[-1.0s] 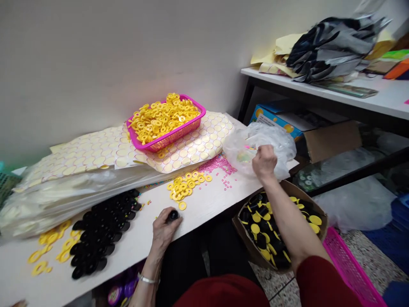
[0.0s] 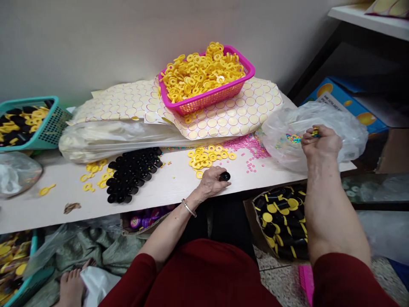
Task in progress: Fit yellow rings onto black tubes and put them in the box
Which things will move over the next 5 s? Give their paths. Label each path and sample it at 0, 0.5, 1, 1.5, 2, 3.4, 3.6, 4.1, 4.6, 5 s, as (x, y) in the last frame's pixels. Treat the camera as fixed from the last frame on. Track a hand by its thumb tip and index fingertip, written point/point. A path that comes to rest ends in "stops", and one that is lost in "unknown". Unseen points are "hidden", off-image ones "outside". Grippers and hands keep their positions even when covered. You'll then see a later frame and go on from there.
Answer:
black tube: (224, 177) (223, 186) (215, 187) (201, 184) (205, 186) stops
handful of colorful beads: hidden (232, 180) (215, 183) hidden hidden hidden hidden hidden hidden hidden
left hand: (230, 182)/(228, 174) (223, 189)/(223, 186) (212, 189)/(213, 189) (205, 189)/(205, 182) (209, 191)/(208, 184) (212, 193)/(208, 182) (211, 192)/(208, 186) stops

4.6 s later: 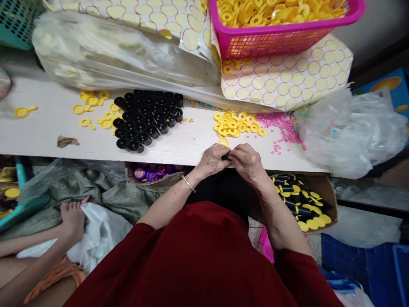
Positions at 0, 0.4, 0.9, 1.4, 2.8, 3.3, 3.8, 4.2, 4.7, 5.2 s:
black tube: (226, 157) (228, 156) (229, 156) (227, 158) (229, 157) (231, 177) (231, 189) (230, 194) (233, 196) hidden
yellow ring with stem: (261, 131) (261, 131) (263, 135) (231, 154) (229, 154) (232, 177) (231, 190) (230, 196) (232, 196) (308, 185)
left hand: (232, 161)/(230, 159) (231, 162)/(230, 157) (231, 163)/(231, 153) (221, 155)/(223, 150) (231, 145)/(226, 155) (240, 188)/(236, 177) (233, 201)/(235, 194) (228, 200)/(235, 197) (235, 202)/(240, 200) (216, 147)/(217, 144)
right hand: (231, 155)/(228, 159) (262, 133)/(267, 128) (258, 137)/(262, 137) (230, 158)/(232, 155) (233, 146)/(231, 150) (242, 161)/(234, 170) (232, 197)/(225, 184) (228, 204)/(220, 185) (231, 204)/(226, 185) (302, 178)/(318, 188)

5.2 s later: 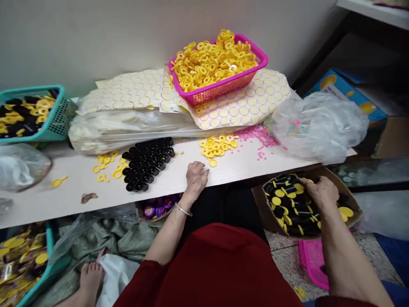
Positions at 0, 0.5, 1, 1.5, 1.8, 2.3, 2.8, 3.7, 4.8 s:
black tube: hidden hidden hidden (193, 162) (222, 175) (223, 174) (224, 174) (208, 178) (210, 176)
yellow ring with stem: (213, 163) (213, 163) (213, 163) (213, 163) (213, 163) (213, 163) (213, 163) (214, 167) (213, 174)
left hand: (206, 169)/(206, 167) (175, 155)/(173, 152) (171, 153)/(169, 152) (195, 164)/(194, 159) (223, 179)/(224, 171) (228, 177)/(227, 175) (225, 177)/(227, 176) (212, 182)/(210, 178) (209, 170)/(211, 172)
right hand: (297, 175)/(315, 181) (255, 160)/(256, 157) (259, 158)/(257, 160) (240, 164)/(239, 168) (240, 166)/(239, 169) (227, 173)/(224, 176) (226, 171)/(225, 177) (213, 168)/(214, 165) (212, 177)/(211, 173)

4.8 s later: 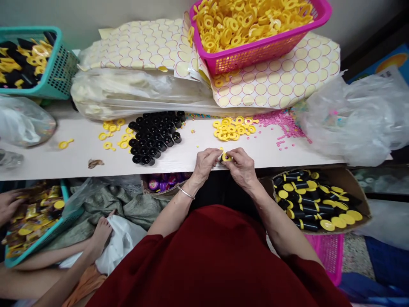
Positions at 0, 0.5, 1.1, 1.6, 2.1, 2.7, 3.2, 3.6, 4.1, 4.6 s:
black tube: (222, 159) (226, 165) (234, 175) (242, 186) (245, 189) (301, 178) hidden hidden hidden hidden
yellow ring with stem: (226, 157) (227, 160) (229, 154) (245, 188) (248, 192) (302, 174) hidden hidden hidden hidden
black tube: hidden hidden hidden hidden hidden hidden hidden (207, 142) (224, 149) (227, 150)
left hand: (222, 152)/(224, 154) (228, 150)/(226, 162) (235, 159)/(232, 158) (247, 199)/(248, 186) (247, 201)/(249, 194) (237, 171)/(235, 160) (184, 139)/(180, 136) (209, 145)/(207, 139) (228, 154)/(226, 144) (231, 155)/(229, 148)
right hand: (224, 160)/(223, 155) (228, 151)/(227, 154) (234, 151)/(232, 156) (245, 165)/(235, 177) (245, 196)/(237, 182) (291, 172)/(299, 165) unknown

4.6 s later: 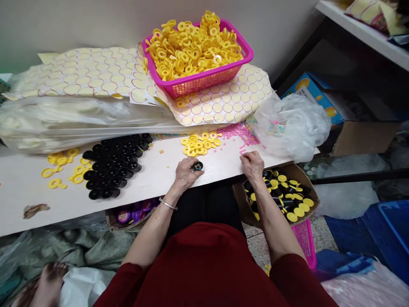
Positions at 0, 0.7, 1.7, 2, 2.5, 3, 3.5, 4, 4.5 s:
black tube: (197, 166) (198, 166) (198, 167) (197, 168) (198, 168) (199, 167) (198, 165) (205, 164) (207, 166)
yellow ring with stem: (217, 142) (217, 142) (217, 142) (217, 142) (217, 142) (219, 141) (222, 155) (222, 171) (228, 164)
left hand: (202, 170)/(199, 164) (201, 171)/(199, 162) (203, 169)/(200, 167) (200, 170)/(200, 168) (202, 170)/(201, 167) (202, 171)/(200, 165) (204, 170)/(201, 163) (210, 170)/(208, 162) (212, 172)/(210, 164)
right hand: (243, 156)/(242, 158) (235, 164)/(234, 167) (200, 166)/(198, 168) (199, 165)/(198, 169) (201, 164)/(200, 165) (219, 141)/(219, 142) (229, 155)/(225, 160) (223, 172)/(220, 167) (231, 164)/(226, 164)

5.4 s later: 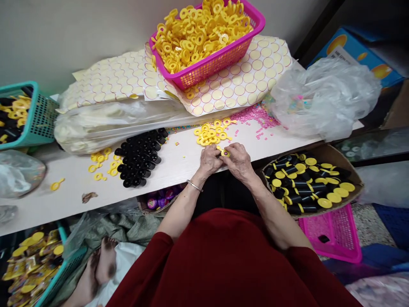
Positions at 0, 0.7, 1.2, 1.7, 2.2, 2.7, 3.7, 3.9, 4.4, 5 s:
black tube: (222, 155) (227, 161) (225, 161) (223, 162) (238, 189) (242, 194) hidden hidden hidden hidden
yellow ring with stem: (224, 153) (228, 156) (225, 154) (225, 161) (241, 194) (244, 197) hidden hidden hidden hidden
black tube: hidden hidden hidden hidden hidden hidden hidden hidden (196, 149) (211, 157)
left hand: (225, 156)/(220, 160) (229, 146)/(223, 158) (229, 143)/(223, 153) (234, 168)/(226, 165) (243, 202)/(244, 187) (244, 203)/(246, 194) (163, 141)/(159, 140) (163, 141)/(162, 140) (198, 150)/(197, 147) (217, 163)/(208, 152)
right hand: (222, 155)/(221, 150) (228, 147)/(225, 149) (225, 146)/(226, 152) (230, 151)/(228, 158) (242, 180)/(232, 180) (241, 204)/(232, 183) (311, 147)/(311, 150) (257, 147)/(257, 145) (231, 143)/(228, 144) (234, 143)/(232, 145)

